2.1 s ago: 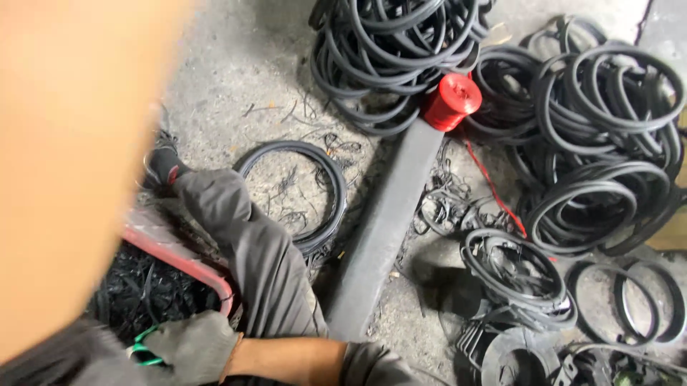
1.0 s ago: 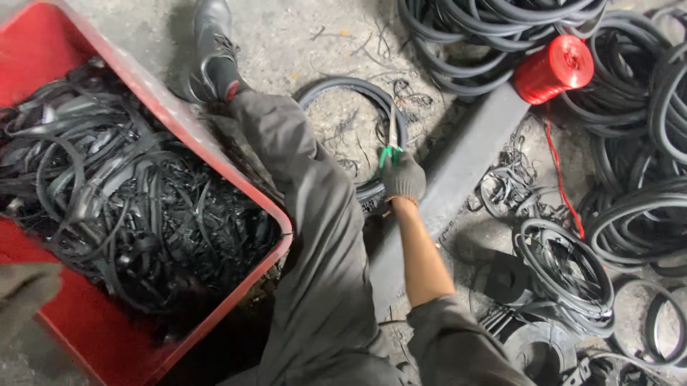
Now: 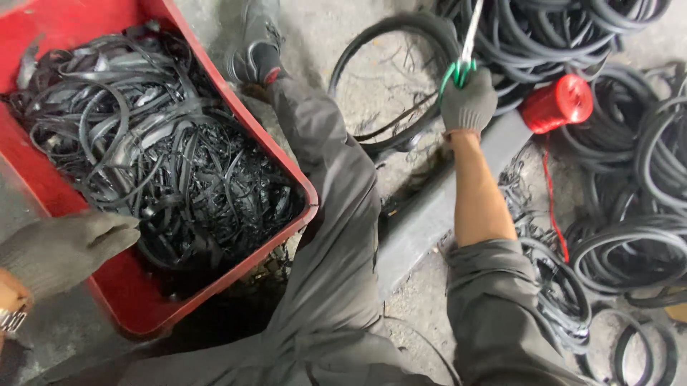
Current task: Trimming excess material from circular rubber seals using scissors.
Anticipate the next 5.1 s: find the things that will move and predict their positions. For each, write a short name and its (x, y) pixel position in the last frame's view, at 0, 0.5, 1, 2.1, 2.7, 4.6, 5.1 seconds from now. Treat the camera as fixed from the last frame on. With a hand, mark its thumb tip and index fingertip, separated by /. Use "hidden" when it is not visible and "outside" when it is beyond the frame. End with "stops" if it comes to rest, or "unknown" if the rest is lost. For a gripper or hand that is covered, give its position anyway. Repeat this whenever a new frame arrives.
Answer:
green-handled scissors: (465, 59) outside (158, 94) (429, 85) (375, 110) (280, 196) (267, 198)
black rubber ring seal: (395, 86) (275, 55) (10, 247) (244, 149) (146, 205) (33, 260) (31, 216)
left hand: (69, 220)/(70, 211) (205, 170)/(213, 152) (214, 155)/(217, 138) outside/(3, 154) (94, 105)/(96, 124) (89, 131)/(83, 149) (191, 161)/(169, 195)
right hand: (452, 73)/(466, 81) outside (173, 120)/(199, 106) (394, 118)/(403, 110) (353, 160)/(360, 131) (252, 233)/(255, 228) (236, 236)/(249, 221)

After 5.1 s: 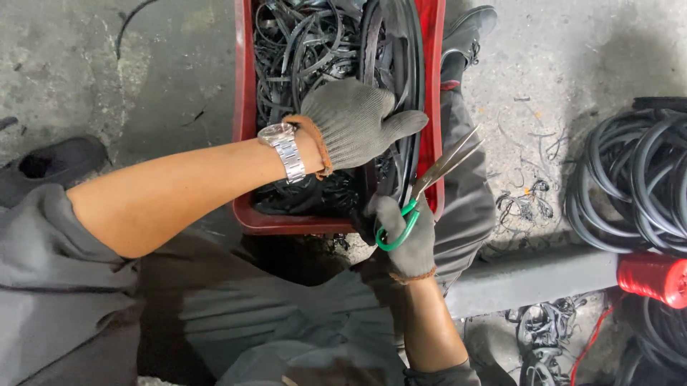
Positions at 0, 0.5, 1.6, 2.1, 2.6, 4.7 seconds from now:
green-handled scissors: (423, 186) (458, 148) (526, 99) (475, 122) (622, 40) outside
black rubber ring seal: (393, 96) (398, 97) (436, 100) (431, 89) (483, 83) (538, 86)
left hand: (423, 122)/(367, 131) (401, 180)/(363, 184) (406, 218)/(378, 178) (397, 184)/(370, 180) (294, 225)/(285, 216) outside
right hand: (381, 197)/(385, 191) (430, 150)/(418, 145) (503, 80)/(468, 95) (446, 115)/(423, 116) (652, 7)/(626, 34) outside

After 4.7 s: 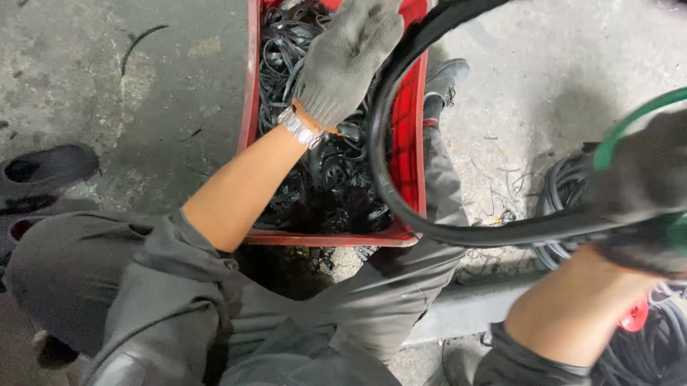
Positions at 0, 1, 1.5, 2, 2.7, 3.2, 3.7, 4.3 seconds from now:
green-handled scissors: (655, 134) (471, 241) (488, 264) (485, 268) (507, 284) (507, 290) (495, 319) (512, 305)
black rubber ring seal: (505, 118) (389, 182) (386, 166) (399, 194) (412, 189) (412, 190) (401, 210) (417, 205)
left hand: (397, 34)/(392, 11) (389, 108)/(388, 111) (359, 86)/(372, 73) (412, 109)/(396, 109) (293, 83)/(281, 80) (402, 103)/(396, 104) (313, 93)/(314, 69) (344, 80)/(350, 89)
right hand: outside/(680, 149) (431, 275)/(417, 260) (432, 267)/(419, 253) (448, 260)/(438, 251) (464, 275)/(452, 265) (453, 274)/(442, 263) (465, 278)/(453, 268) (455, 273)/(443, 263)

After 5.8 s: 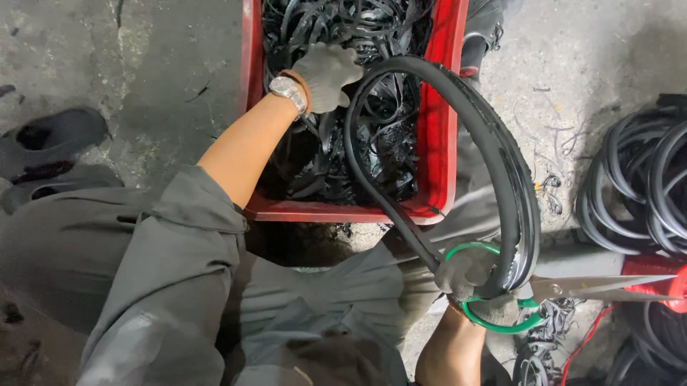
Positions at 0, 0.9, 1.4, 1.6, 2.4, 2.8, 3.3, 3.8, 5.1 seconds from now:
green-handled scissors: (545, 289) (553, 145) (454, 135) (494, 152) (434, 198) (439, 196) (436, 211) (421, 215) (443, 215)
black rubber ring seal: (442, 177) (449, 101) (386, 84) (421, 72) (379, 84) (402, 73) (401, 109) (406, 123) (401, 125)
left hand: (349, 104)/(356, 76) outside/(381, 40) outside outside outside outside (382, 53)/(435, 40) (384, 64)/(428, 60) (383, 63)/(420, 73)
right hand: (496, 211)/(481, 201) (491, 171)/(463, 154) (412, 140)/(412, 131) (428, 168)/(423, 142) (389, 206)/(400, 195) (396, 198)/(413, 180) (417, 229)/(440, 224) (407, 237)/(439, 225) (435, 237)/(455, 223)

